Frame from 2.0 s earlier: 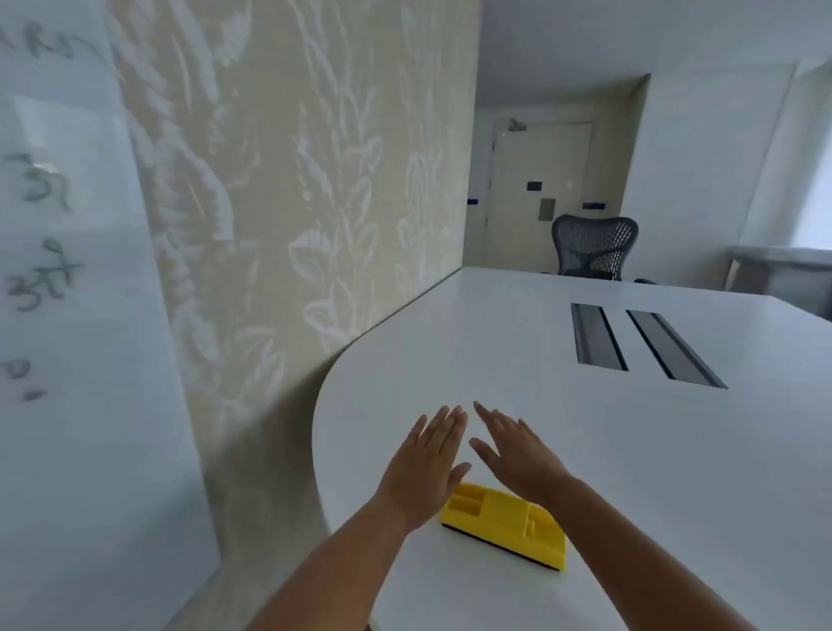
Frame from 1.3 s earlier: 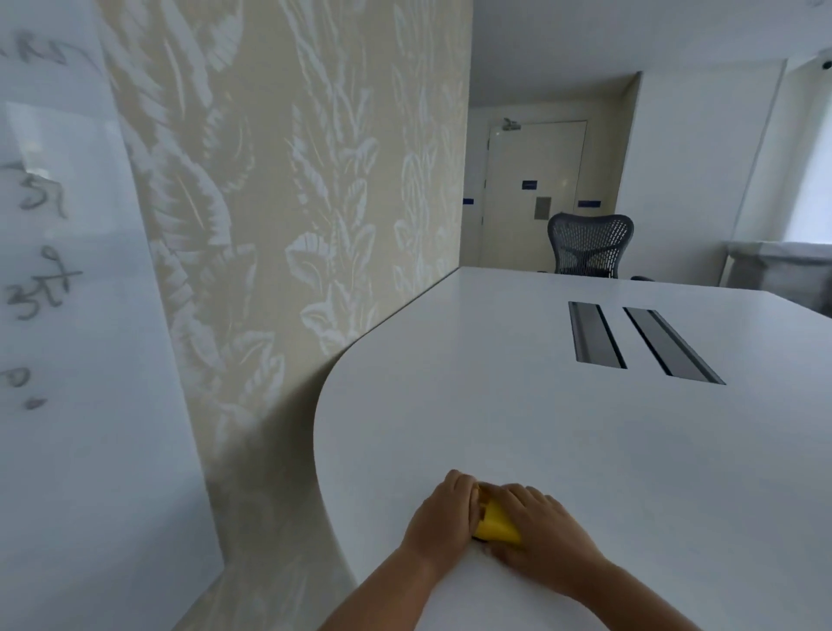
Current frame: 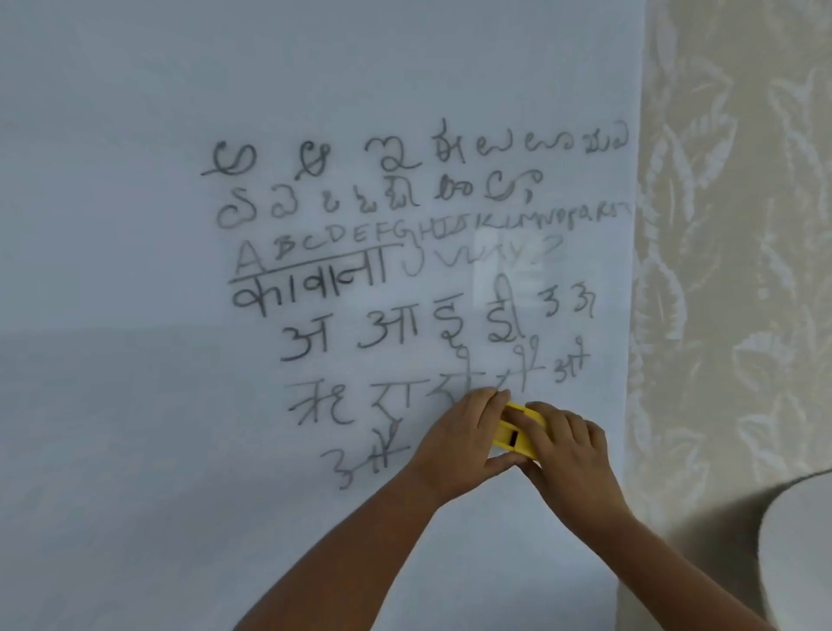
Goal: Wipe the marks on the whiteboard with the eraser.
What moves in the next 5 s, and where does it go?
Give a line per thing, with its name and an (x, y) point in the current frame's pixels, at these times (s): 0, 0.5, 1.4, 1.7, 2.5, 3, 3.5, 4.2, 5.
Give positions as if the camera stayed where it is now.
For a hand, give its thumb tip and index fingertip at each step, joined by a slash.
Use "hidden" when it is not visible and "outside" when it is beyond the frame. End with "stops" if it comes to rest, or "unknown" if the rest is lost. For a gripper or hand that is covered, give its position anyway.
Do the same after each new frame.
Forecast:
yellow whiteboard eraser: (515, 431) (348, 348) (249, 216) (211, 197) (225, 206) (197, 234) (214, 294) (233, 331) (288, 371)
left hand: (525, 453)/(505, 394) (275, 339)/(266, 290) (178, 308)/(165, 252) (178, 308)/(167, 252) (154, 315)/(137, 256) (153, 315)/(137, 256) (153, 317)/(137, 260) stops
right hand: (515, 467)/(511, 415) (344, 374)/(357, 328) (255, 236)/(269, 179) (218, 218)/(229, 159) (232, 226)/(243, 168) (206, 259)/(217, 202) (226, 315)/(232, 259) (237, 351)/(250, 297) (281, 387)/(300, 337)

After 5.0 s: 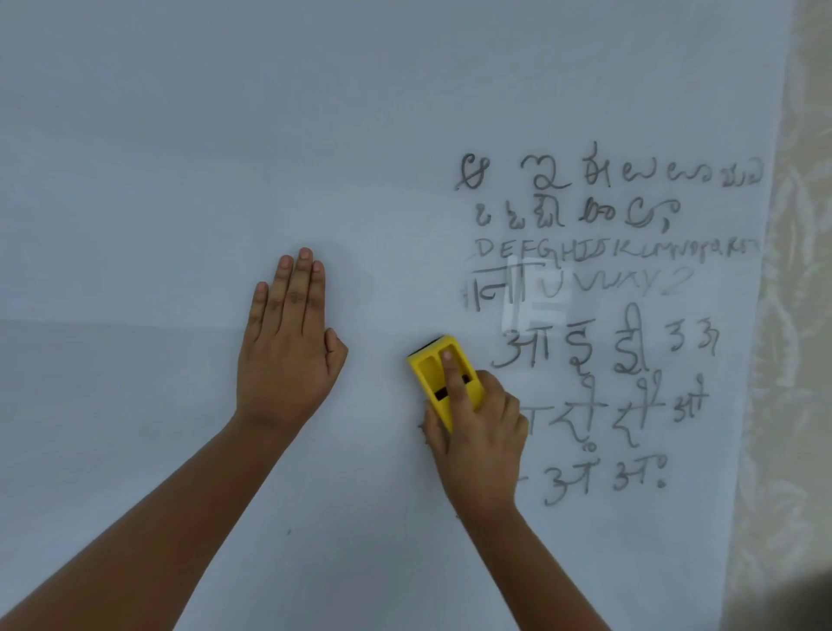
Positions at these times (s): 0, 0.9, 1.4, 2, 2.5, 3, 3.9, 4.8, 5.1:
yellow whiteboard eraser: (451, 386) (470, 440) (482, 474) (529, 439) (495, 492) (545, 401) (529, 324) (510, 329) (473, 302)
left hand: (318, 321)/(304, 261) (320, 323)/(305, 262) (404, 329)/(405, 270) (406, 337)/(405, 278) stops
right hand: (425, 402)/(448, 352) (445, 453)/(472, 407) (459, 494)/(480, 445) (499, 453)/(534, 409) (478, 521)/(494, 463) (514, 411)/(556, 365) (497, 338)/(538, 289) (488, 346)/(494, 302) (449, 324)/(455, 278)

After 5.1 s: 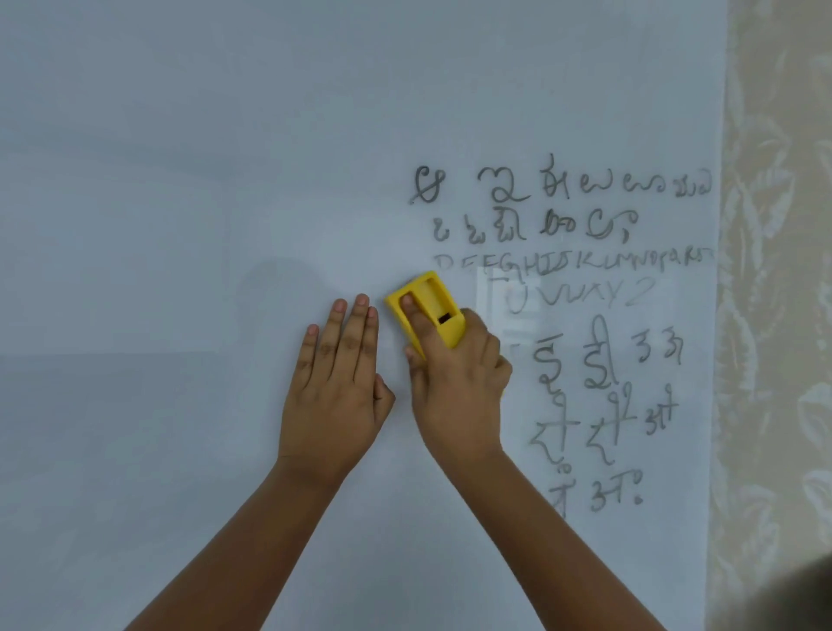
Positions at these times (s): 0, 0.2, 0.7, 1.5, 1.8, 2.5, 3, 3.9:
yellow whiteboard eraser: (434, 323) (490, 286) (477, 255) (444, 207) (446, 191) (551, 194) (507, 242) (574, 366)
left hand: (365, 364)/(357, 306) (363, 367)/(355, 307) (362, 365)/(356, 306) (364, 367)/(357, 308) (364, 367)/(357, 308) (366, 369)/(355, 307) (365, 369)/(354, 309) (441, 306)/(433, 251)
right hand: (410, 347)/(413, 297) (462, 299)/(480, 254) (452, 272)/(464, 225) (426, 230)/(428, 178) (423, 217)/(428, 164) (522, 209)/(540, 163) (490, 265)/(493, 215) (540, 386)/(551, 341)

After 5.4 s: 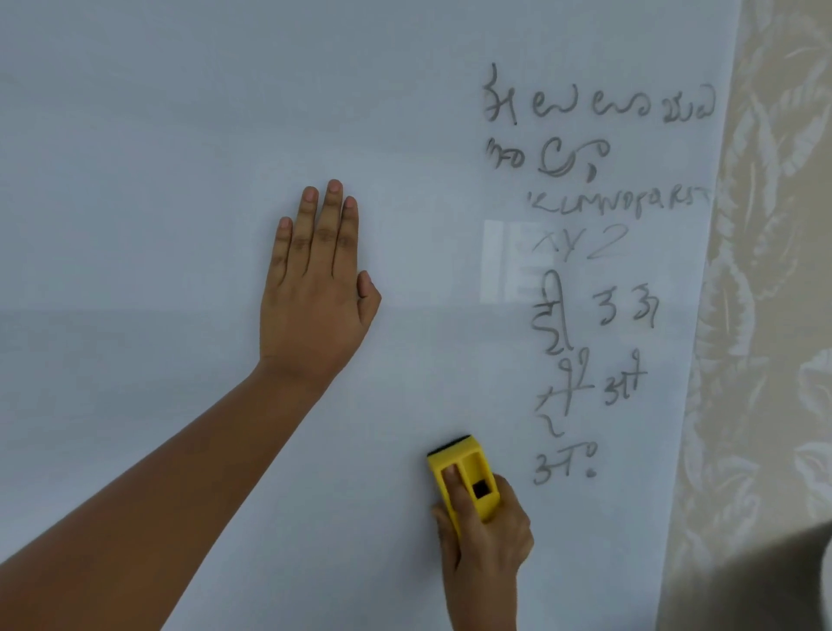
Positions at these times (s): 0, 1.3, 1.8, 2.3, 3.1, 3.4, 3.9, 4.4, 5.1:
yellow whiteboard eraser: (468, 490) (591, 475) (579, 467) (638, 430) (603, 407) (575, 440) (627, 340) (588, 298) (644, 326)
right hand: (442, 490)/(445, 461) (565, 469)/(604, 440) (545, 470)/(577, 435) (615, 423)/(655, 398) (570, 418)/(600, 378) (541, 444)/(556, 407) (600, 345)/(631, 306) (557, 311)/(582, 264) (618, 328)/(650, 290)

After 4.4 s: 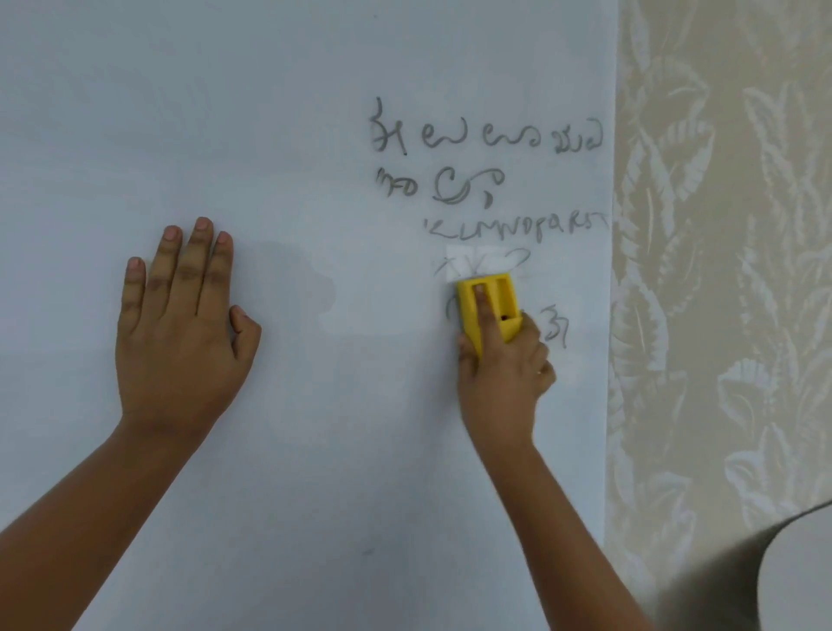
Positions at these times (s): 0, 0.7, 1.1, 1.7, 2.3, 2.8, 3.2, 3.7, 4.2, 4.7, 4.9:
yellow whiteboard eraser: (493, 321) (553, 346) (577, 352) (558, 353) (523, 245) (484, 261) (559, 258) (603, 255) (567, 222) (570, 199) (587, 166)
right hand: (465, 336)/(484, 288) (529, 350)/(556, 311) (556, 345)/(590, 313) (531, 356)/(560, 319) (495, 253)/(524, 210) (458, 278)/(474, 230) (534, 262)/(563, 225) (589, 243)/(623, 221) (545, 215)/(581, 187) (547, 201)/(586, 166) (567, 153)/(603, 132)

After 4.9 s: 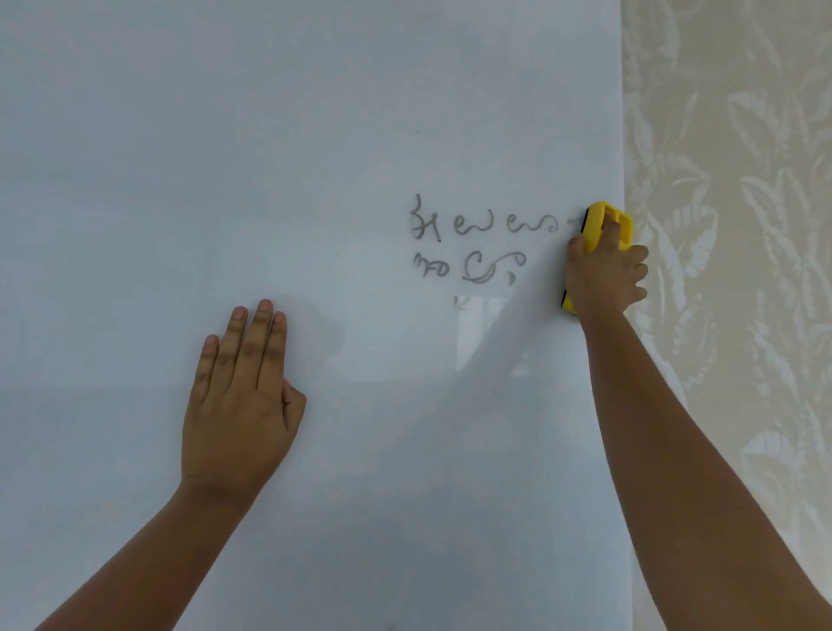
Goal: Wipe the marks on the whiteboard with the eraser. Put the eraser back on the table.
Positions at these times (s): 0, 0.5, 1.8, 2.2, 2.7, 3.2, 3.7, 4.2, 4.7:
yellow whiteboard eraser: (601, 250) (597, 236) (582, 262) (507, 257) (467, 272) (431, 311) (385, 212) (333, 394) (471, 498)
left hand: (271, 370)/(264, 312) (273, 370)/(264, 312) (274, 372)/(267, 317) (277, 377)/(270, 319) (275, 380)/(271, 320) (276, 383)/(272, 323) (278, 384)/(264, 320) (322, 420)/(336, 366) (417, 512)/(444, 460)
right hand: (582, 239)/(614, 221) (577, 233)/(607, 207) (557, 262)/(586, 229) (486, 271)/(503, 231) (444, 295)/(452, 246) (410, 335)/(416, 289) (363, 235)/(375, 181) (329, 442)/(331, 393) (476, 534)/(462, 472)

